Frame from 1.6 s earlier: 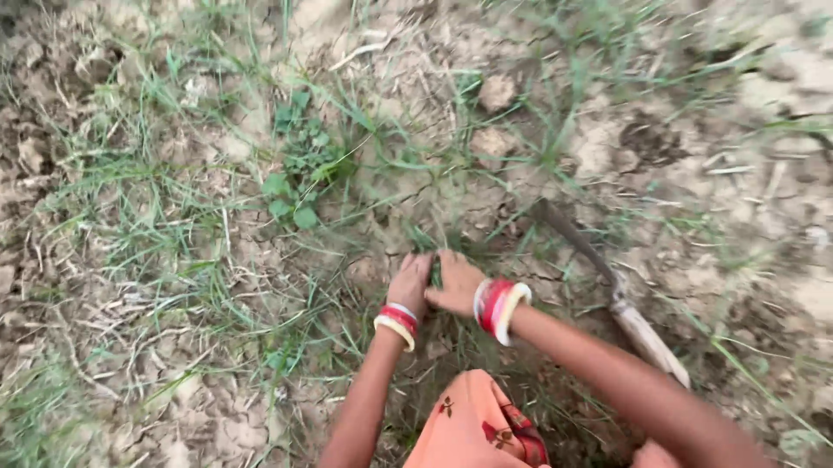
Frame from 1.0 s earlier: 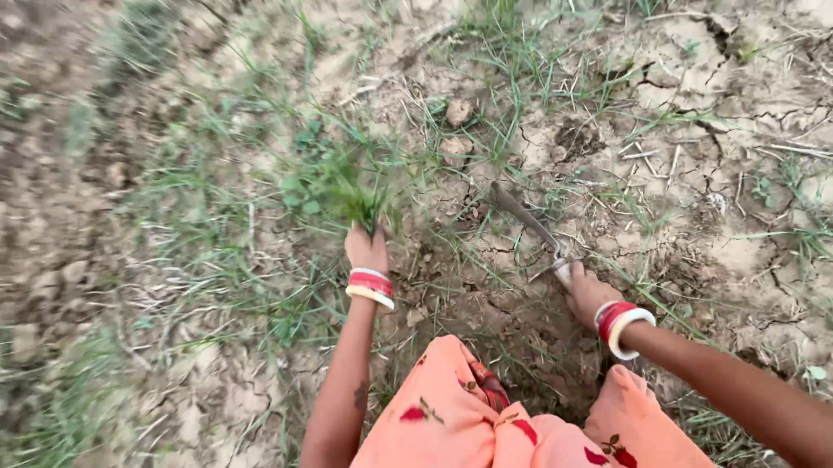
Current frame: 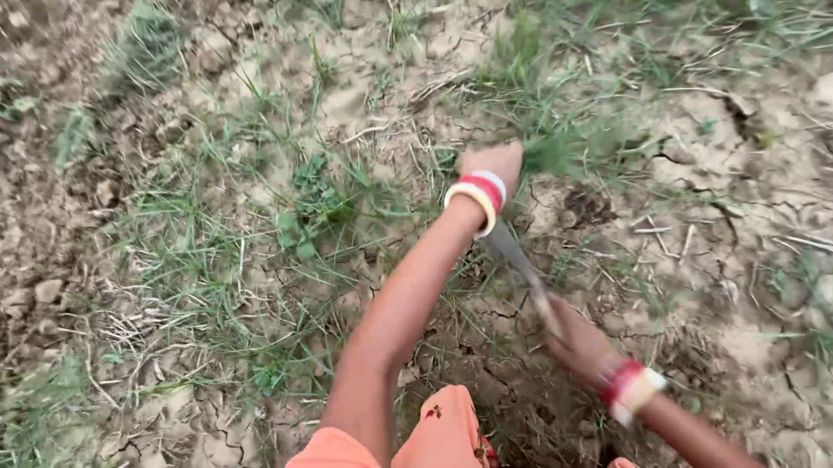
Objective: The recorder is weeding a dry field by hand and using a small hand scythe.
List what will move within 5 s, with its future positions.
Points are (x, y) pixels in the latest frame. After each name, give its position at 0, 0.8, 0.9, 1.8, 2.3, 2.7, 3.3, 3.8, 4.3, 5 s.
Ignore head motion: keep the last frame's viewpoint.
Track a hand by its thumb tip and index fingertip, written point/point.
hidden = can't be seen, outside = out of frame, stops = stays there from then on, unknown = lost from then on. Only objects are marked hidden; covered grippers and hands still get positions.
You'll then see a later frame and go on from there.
hand scythe with flat metal blade and wooden handle: (528, 273) (621, 262) (621, 264) (623, 262) (622, 263) stops
bunch of green grass: (549, 153) (538, 218) (535, 225) (475, 218) (522, 278) (452, 223) (495, 277) (429, 251) (422, 258) (404, 214)
left hand: (507, 157)/(509, 153) (499, 222)/(499, 221) (506, 237)/(510, 235) (438, 220)/(437, 221) (474, 266)/(478, 256) (416, 219)/(414, 219) (455, 278)/(459, 272) (397, 251)/(396, 251) (389, 264)/(395, 261) (378, 219)/(376, 216)
right hand: (542, 327)/(554, 294) (633, 325)/(652, 299) (634, 326)/(653, 301) (633, 326)/(654, 303) (630, 326)/(655, 303) (632, 326)/(656, 304) (633, 328)/(656, 304) (633, 327)/(659, 306) (634, 328)/(660, 309) (634, 330)/(663, 314)

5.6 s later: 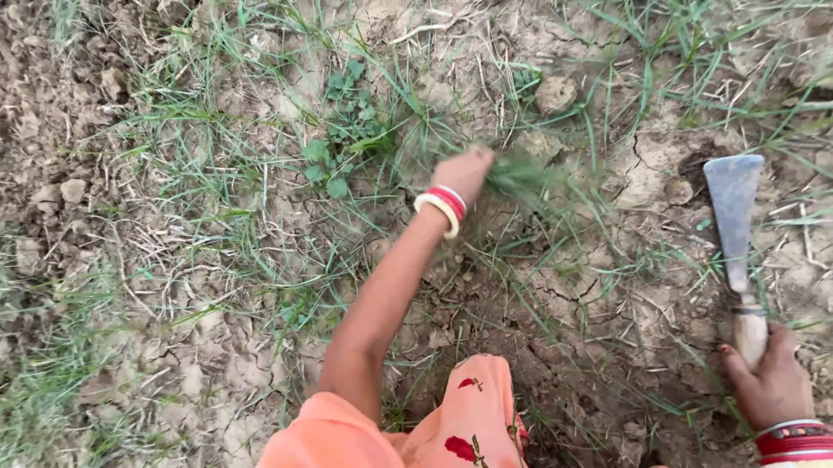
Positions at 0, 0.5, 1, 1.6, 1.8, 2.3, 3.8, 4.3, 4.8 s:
hand scythe with flat metal blade and wooden handle: (738, 268) (738, 271) (740, 273) (745, 269) (746, 270) (742, 272) (726, 262) (759, 273) (760, 297)
bunch of green grass: (518, 179) (463, 115) (483, 195) (437, 143) (433, 137) (427, 146) (370, 122) (491, 233) (628, 328)
left hand: (473, 169)/(482, 157) (427, 118)/(426, 120) (437, 200)/(443, 192) (396, 145)/(390, 125) (395, 141)/(393, 145) (397, 166)/(398, 167) (356, 151)/(345, 147) (486, 265)/(487, 243) (604, 372)/(611, 356)
right hand: (727, 346)/(771, 335) (730, 352)/(772, 341) (728, 353)/(757, 339) (734, 348)/(776, 339) (734, 348)/(778, 335) (731, 351)/(762, 338) (723, 346)/(757, 326) (726, 354)/(777, 327) (632, 409)/(684, 366)

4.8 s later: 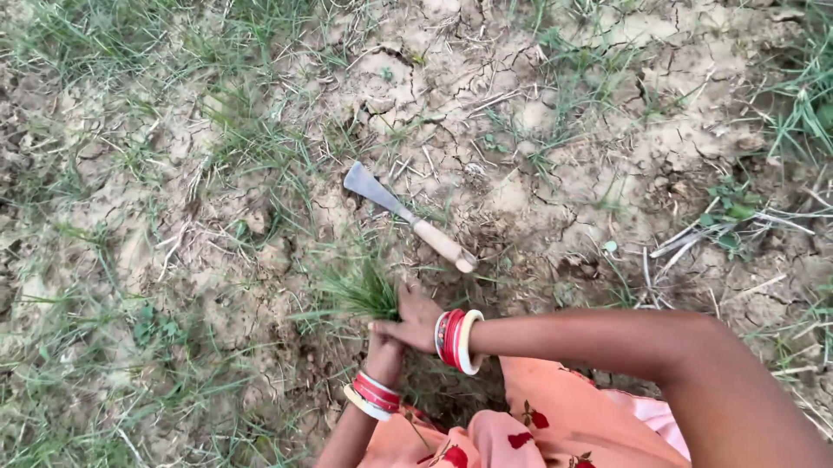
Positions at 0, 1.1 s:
left hand: (399, 326)/(404, 314) (390, 387)/(387, 374)
right hand: (372, 330)/(397, 281) (612, 199)/(617, 184)

